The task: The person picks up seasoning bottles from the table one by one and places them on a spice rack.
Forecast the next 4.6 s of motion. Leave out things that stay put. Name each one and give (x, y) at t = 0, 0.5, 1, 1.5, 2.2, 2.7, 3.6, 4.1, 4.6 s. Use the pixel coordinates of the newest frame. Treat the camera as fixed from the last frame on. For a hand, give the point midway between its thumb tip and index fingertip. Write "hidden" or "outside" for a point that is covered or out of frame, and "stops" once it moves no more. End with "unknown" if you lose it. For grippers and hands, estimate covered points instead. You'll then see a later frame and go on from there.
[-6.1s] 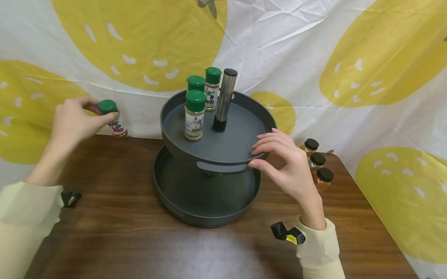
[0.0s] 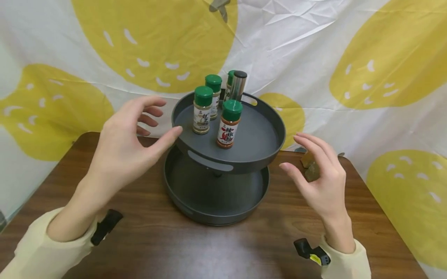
black-capped jar of orange spice: (326, 185) (326, 185) (326, 185) (326, 185) (324, 184) (325, 184) (328, 180) (320, 173) (296, 172)
left hand: (178, 120) (160, 132) (158, 143) (165, 155) (172, 164) (173, 166) stops
right hand: (288, 149) (318, 154) (336, 159) (343, 165) (326, 175) (326, 176) (333, 172) (328, 169) (310, 171)

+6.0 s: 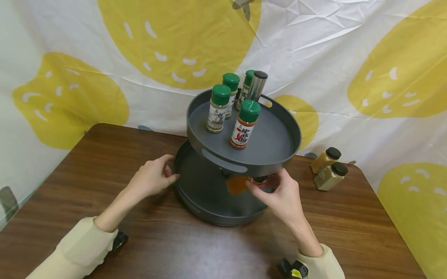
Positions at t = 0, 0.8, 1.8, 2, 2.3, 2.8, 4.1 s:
black-capped jar of orange spice: (243, 183) (211, 177) (202, 171) stops
right hand: (255, 175) (222, 161) (209, 157) (209, 158) (210, 157) (209, 158) (235, 158)

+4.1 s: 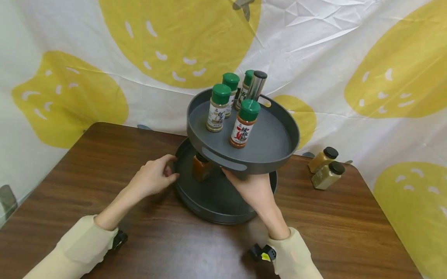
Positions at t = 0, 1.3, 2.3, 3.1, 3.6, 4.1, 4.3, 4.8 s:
black-capped jar of greenish-beige spice: (328, 176) (328, 176) (328, 176) (326, 174) (326, 174) (325, 169) (323, 167) (317, 159)
right hand: (234, 157) (295, 152) (334, 160) (331, 167) (330, 168) (331, 162) (329, 159) (324, 153)

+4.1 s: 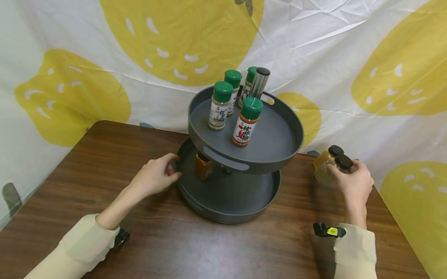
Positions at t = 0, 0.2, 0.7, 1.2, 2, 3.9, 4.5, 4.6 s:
black-capped jar of greenish-beige spice: (330, 170) (328, 167) (322, 160) (311, 157) (285, 166) (230, 188) (226, 187) (226, 187)
right hand: (336, 161) (334, 158) (329, 152) (320, 151) (292, 156) (237, 181) (230, 183) (230, 183)

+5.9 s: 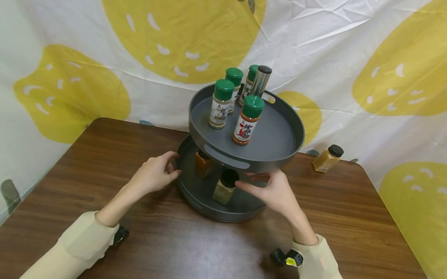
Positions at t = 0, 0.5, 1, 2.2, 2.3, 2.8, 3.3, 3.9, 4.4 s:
right hand: (244, 173) (262, 163) (277, 158) (322, 141) (325, 140) (337, 145) (335, 151) (328, 155) (327, 156)

